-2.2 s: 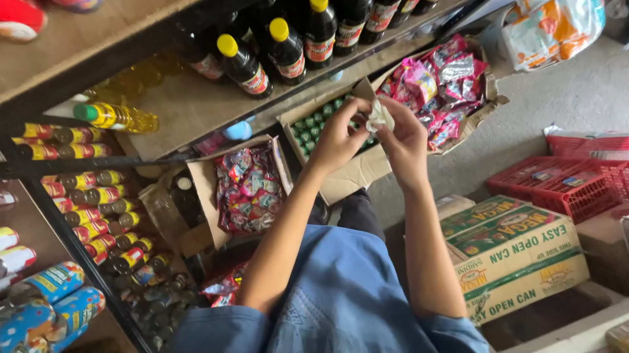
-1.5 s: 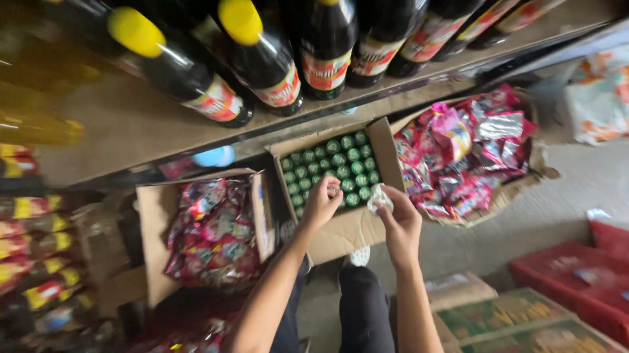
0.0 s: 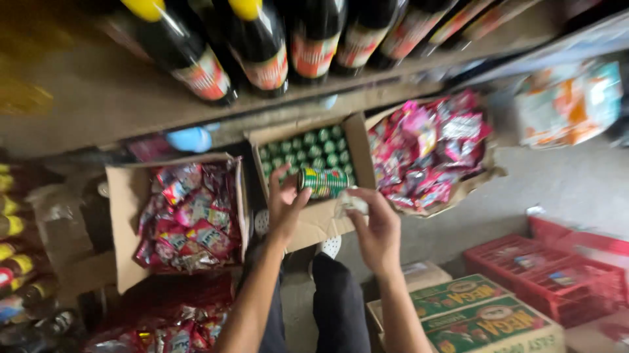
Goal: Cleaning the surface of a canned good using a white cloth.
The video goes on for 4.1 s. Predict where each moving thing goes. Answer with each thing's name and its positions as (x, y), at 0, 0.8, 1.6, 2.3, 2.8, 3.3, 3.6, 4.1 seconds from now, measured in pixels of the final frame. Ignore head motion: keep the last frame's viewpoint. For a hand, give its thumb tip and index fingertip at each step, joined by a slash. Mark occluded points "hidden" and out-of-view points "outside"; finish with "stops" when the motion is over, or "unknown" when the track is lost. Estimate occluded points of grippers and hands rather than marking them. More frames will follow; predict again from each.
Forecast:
green sardine can: (323, 182) (395, 299) (518, 144) (614, 205) hidden outside hidden hidden
left hand: (312, 191)/(291, 166) (419, 328)/(380, 110) unknown

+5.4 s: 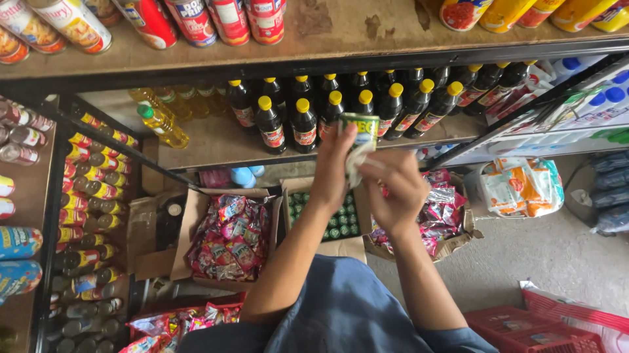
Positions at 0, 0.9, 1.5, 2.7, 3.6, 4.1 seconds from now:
green sardine can: (358, 141) (362, 137) (360, 150) (358, 155) (364, 159) (355, 158)
small white cloth: (358, 160) (359, 158) (368, 128) (365, 140) (377, 136) (362, 135)
left hand: (356, 132)/(364, 129) (354, 119)/(354, 114) (359, 129)/(370, 119) (348, 136)/(363, 123) (365, 137)/(369, 126) (348, 139)/(364, 129)
right hand: (363, 165)/(358, 170) (366, 163)/(357, 167) (373, 133)/(368, 135) (375, 142)/(367, 150) (382, 139)/(379, 143) (368, 143)/(363, 145)

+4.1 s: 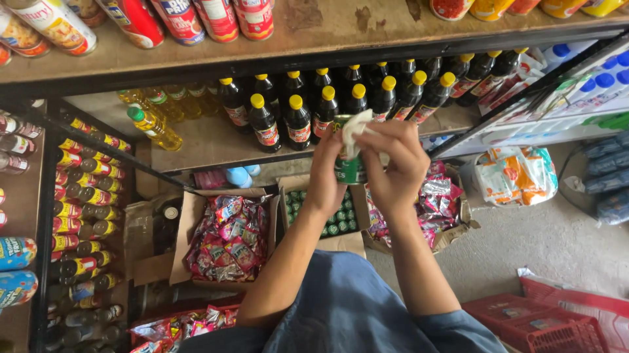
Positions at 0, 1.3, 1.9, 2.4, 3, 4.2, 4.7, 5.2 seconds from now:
green sardine can: (349, 153) (327, 152) (302, 134) (308, 129) (313, 128) (330, 124) (332, 130) (333, 132)
small white cloth: (355, 129) (327, 132) (303, 162) (310, 159) (308, 124) (332, 151) (331, 159) (332, 157)
left hand: (341, 134)/(357, 124) (315, 130)/(319, 116) (287, 126)/(302, 124) (293, 120)/(309, 115) (296, 113)/(309, 113) (324, 112)/(333, 112) (322, 122)/(327, 120) (320, 121)/(339, 123)
right hand: (362, 137)/(357, 140) (332, 138)/(328, 141) (313, 167)/(308, 173) (314, 163)/(311, 169) (316, 130)/(312, 133) (339, 155)/(332, 160) (333, 164)/(330, 169) (345, 161)/(337, 167)

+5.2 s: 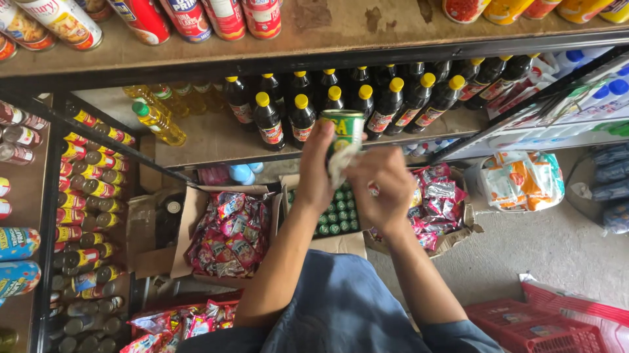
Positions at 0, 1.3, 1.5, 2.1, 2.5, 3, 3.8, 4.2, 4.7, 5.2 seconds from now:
green sardine can: (343, 136) (345, 145) (360, 160) (361, 154) (359, 147) (390, 149) (429, 170) (385, 149) (364, 143) (368, 149)
small white cloth: (341, 162) (341, 174) (390, 116) (368, 144) (365, 141) (391, 157) (440, 166) (403, 157) (361, 162) (382, 144)
left hand: (330, 125)/(349, 126) (342, 131)/(356, 116) (377, 164)/(366, 134) (371, 162)/(375, 131) (369, 149)/(370, 123) (397, 159)/(406, 131) (434, 185)/(459, 152) (400, 152)/(402, 126) (382, 147)/(372, 120) (388, 148)/(382, 123)
right hand: (354, 166)/(346, 173) (350, 179)/(346, 186) (397, 123)/(394, 129) (372, 146)/(366, 141) (371, 138)/(368, 137) (388, 159)/(386, 151) (438, 169)/(435, 165) (404, 155)/(403, 155) (364, 161)/(361, 156) (381, 144)/(378, 143)

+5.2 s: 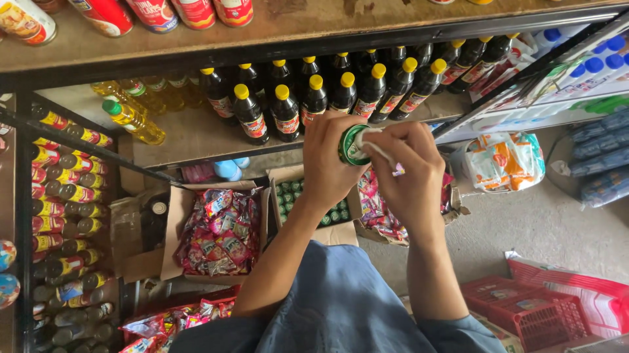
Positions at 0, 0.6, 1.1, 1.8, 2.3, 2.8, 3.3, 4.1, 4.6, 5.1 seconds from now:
green sardine can: (355, 145) (347, 142) (342, 140) (344, 144) (343, 146) (335, 141) (338, 145) (340, 147) (338, 144) (344, 149)
small white cloth: (369, 140) (357, 144) (352, 144) (348, 136) (349, 136) (336, 164) (344, 138) (346, 143) (356, 154) (359, 145)
left hand: (375, 144)/(368, 119) (363, 143)/(359, 116) (358, 143)/(353, 114) (363, 157)/(354, 117) (358, 156)/(356, 120) (360, 145)/(341, 117) (360, 150)/(350, 120) (357, 143)/(352, 122) (364, 142)/(346, 116) (362, 145)/(354, 124)
right hand: (367, 141)/(365, 140) (361, 147)/(355, 147) (354, 147)/(351, 145) (356, 142)/(342, 138) (355, 141)/(343, 138) (341, 164)/(334, 159) (347, 144)/(334, 141) (354, 156)/(336, 155) (366, 162)/(353, 157) (368, 154)/(354, 147)

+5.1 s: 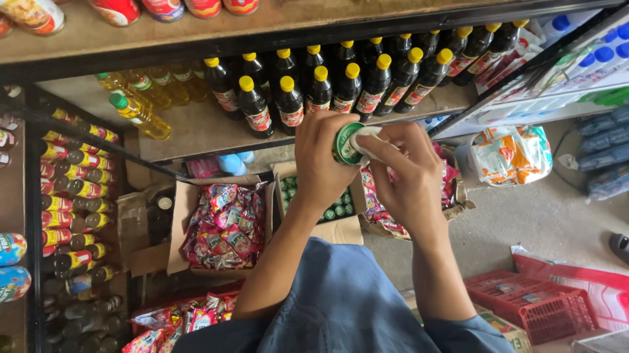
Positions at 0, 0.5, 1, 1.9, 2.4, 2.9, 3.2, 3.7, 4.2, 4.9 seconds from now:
green sardine can: (349, 143) (340, 137) (331, 136) (331, 131) (329, 128) (333, 128) (333, 127) (331, 130) stops
small white cloth: (365, 139) (388, 130) (354, 135) (351, 128) (342, 119) (355, 129) (356, 136) (351, 135) stops
left hand: (368, 140)/(359, 118) (366, 136)/(344, 111) (309, 109)/(335, 117) (311, 105)/(337, 115) (307, 101)/(337, 112) (311, 100)/(339, 110) (313, 102)/(334, 111) (311, 104)/(334, 114) (301, 104)/(329, 113) (299, 112)/(327, 119)
right hand: (374, 148)/(360, 141) (389, 146)/(393, 128) (366, 144)/(349, 138) (364, 136)/(352, 132) (366, 141)/(344, 125) (372, 140)/(355, 123) (367, 148)/(356, 125) (370, 149)/(349, 127) (364, 154)/(356, 121) (349, 153)/(353, 126)

